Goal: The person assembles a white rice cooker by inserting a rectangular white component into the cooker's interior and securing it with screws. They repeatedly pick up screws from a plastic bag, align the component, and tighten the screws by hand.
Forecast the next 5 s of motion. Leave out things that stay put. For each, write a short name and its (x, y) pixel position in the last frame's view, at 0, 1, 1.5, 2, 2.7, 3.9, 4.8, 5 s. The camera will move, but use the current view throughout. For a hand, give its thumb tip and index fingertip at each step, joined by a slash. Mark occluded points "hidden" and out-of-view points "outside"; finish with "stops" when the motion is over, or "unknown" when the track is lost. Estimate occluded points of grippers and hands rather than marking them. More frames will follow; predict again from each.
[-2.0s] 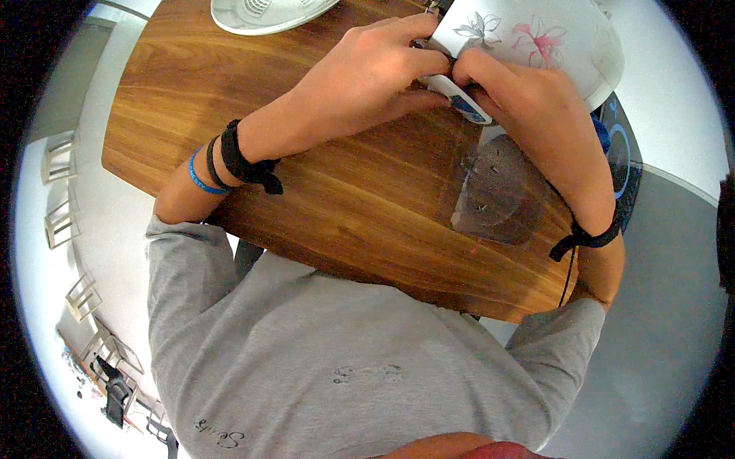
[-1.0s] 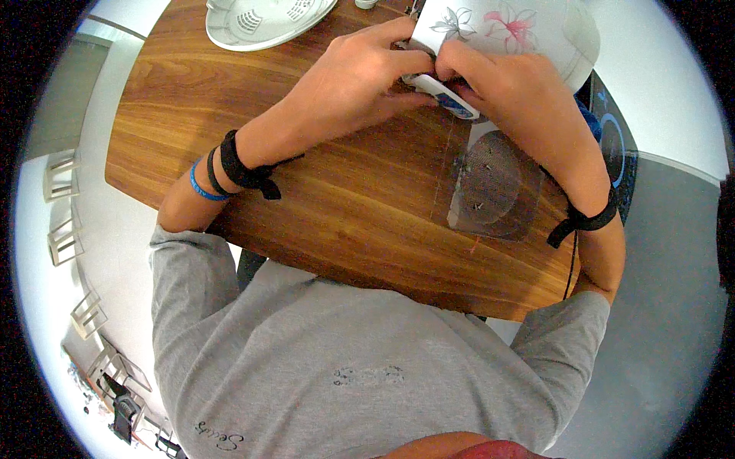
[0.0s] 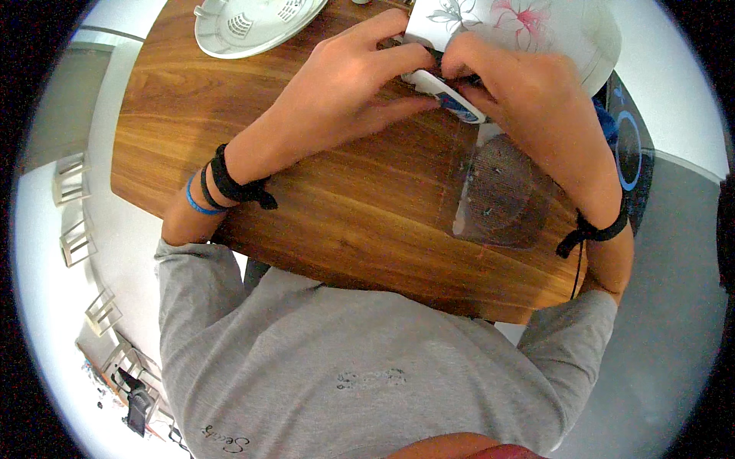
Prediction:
left hand: (428, 97)/(439, 62) (426, 101)/(436, 74) (423, 102)/(441, 76) (427, 104)/(450, 79) (426, 101)/(441, 75) (423, 103)/(443, 77) (414, 101)/(434, 75) (424, 103)/(438, 83)
right hand: (457, 82)/(458, 68) (474, 88)/(466, 75) (470, 95)/(466, 81) (477, 92)/(470, 75) (482, 94)/(473, 74) (486, 102)/(478, 85) (483, 99)/(472, 82) (483, 95)/(473, 81)

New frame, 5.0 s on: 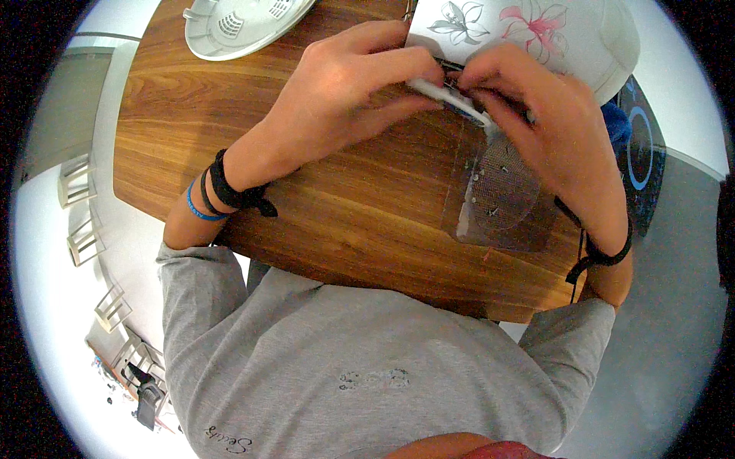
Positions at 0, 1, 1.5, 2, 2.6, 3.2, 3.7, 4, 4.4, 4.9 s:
right hand: (485, 92)/(473, 77) (474, 95)/(467, 79) (472, 90)/(475, 79) (478, 93)/(477, 81) (479, 92)/(476, 83) (488, 101)/(476, 85) (493, 107)/(479, 83) (484, 133)/(472, 84) (471, 133)/(468, 76) (470, 130)/(467, 77)

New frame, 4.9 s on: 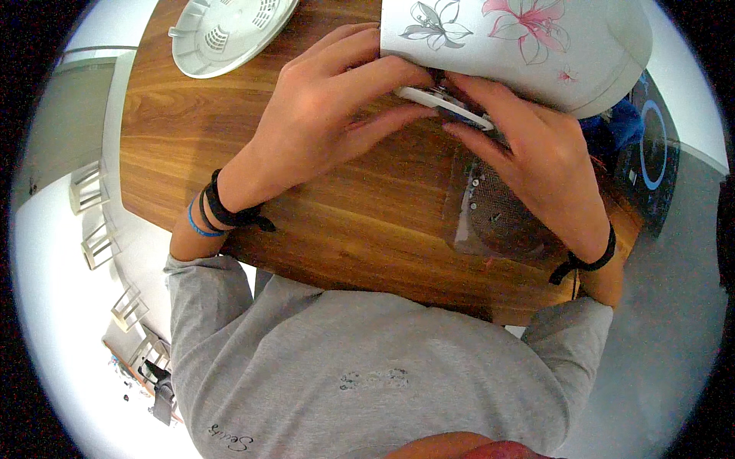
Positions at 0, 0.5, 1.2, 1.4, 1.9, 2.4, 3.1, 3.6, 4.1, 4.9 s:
white rice cooker body with flower print: (517, 41) (523, 45) (530, 40) (527, 36) (524, 31) (520, 30) (515, 26) (514, 26) (514, 33) (517, 31)
white control panel with blue label: (446, 108) (446, 108) (461, 112) (462, 110) stops
left hand: (411, 112)/(419, 79) (416, 115)/(425, 82) (413, 116)/(436, 80) (411, 113)/(441, 80) (411, 111)/(449, 80) (408, 107)/(440, 72) (408, 106)/(442, 70) (412, 104)/(445, 70) (418, 120)/(447, 82) (416, 114)/(446, 82)
right hand: (463, 135)/(455, 79) (464, 132)/(450, 81) (473, 130)/(463, 85) (473, 128)/(465, 85) (471, 122)/(472, 80) (471, 121)/(477, 82) (472, 118)/(474, 80) (471, 118)/(472, 81) (477, 132)/(471, 94) (471, 127)/(469, 87)

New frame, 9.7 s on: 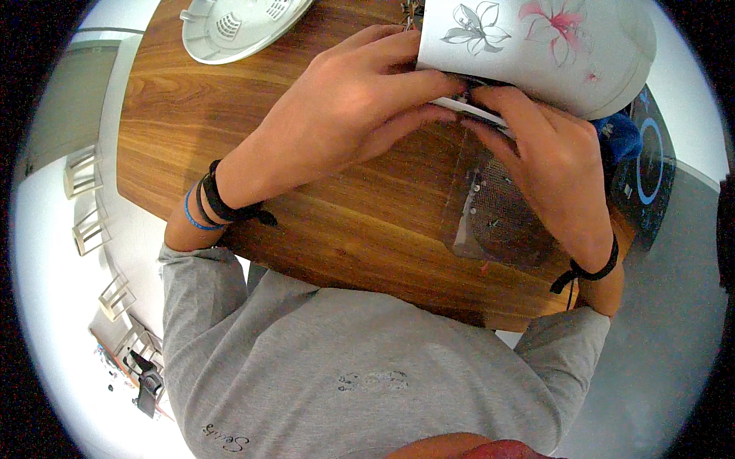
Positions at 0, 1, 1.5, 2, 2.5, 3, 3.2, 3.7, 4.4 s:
white rice cooker body with flower print: (536, 46) outside outside outside outside outside outside outside outside
white control panel with blue label: (471, 112) (496, 37) (509, 8) outside outside outside outside outside outside
left hand: (427, 112)/(456, 84) (448, 53)/outside (468, 22)/outside outside outside outside outside outside (505, 2)/outside
right hand: (483, 128)/(484, 97) (514, 57)/outside (517, 42)/outside (531, 25)/outside (522, 32)/outside (521, 33)/outside (523, 38)/outside (521, 42)/outside (522, 33)/outside

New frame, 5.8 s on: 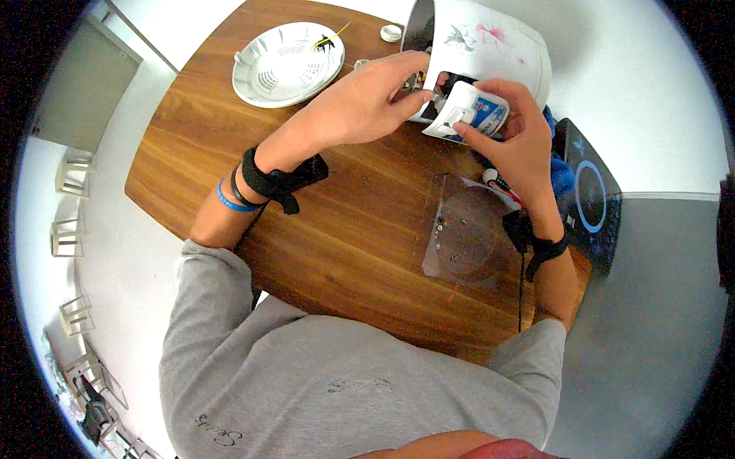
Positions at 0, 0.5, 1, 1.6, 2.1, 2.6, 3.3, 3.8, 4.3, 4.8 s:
white rice cooker body with flower print: (478, 62) (500, 153) stops
white control panel with blue label: (467, 114) (456, 122) (451, 117) (419, 131) (424, 139) (431, 145) (431, 157) (431, 156) (429, 155) (431, 145)
left hand: (426, 98)/(440, 70) (422, 98)/(416, 82) (425, 133)/(444, 106) (406, 111)/(420, 87) (407, 112)/(422, 88) (408, 111)/(424, 85) (404, 118)/(422, 95) (406, 122)/(423, 104) (404, 123)/(421, 97) (397, 135)/(420, 113)
right hand: (458, 126)/(474, 87) (446, 135)/(458, 99) (441, 134)/(455, 99) (471, 182)/(469, 146) (468, 237)/(453, 217) (475, 231)/(464, 223) (469, 230)/(470, 216) (473, 233)/(473, 216) (471, 228)/(473, 215) (476, 227)/(474, 219)

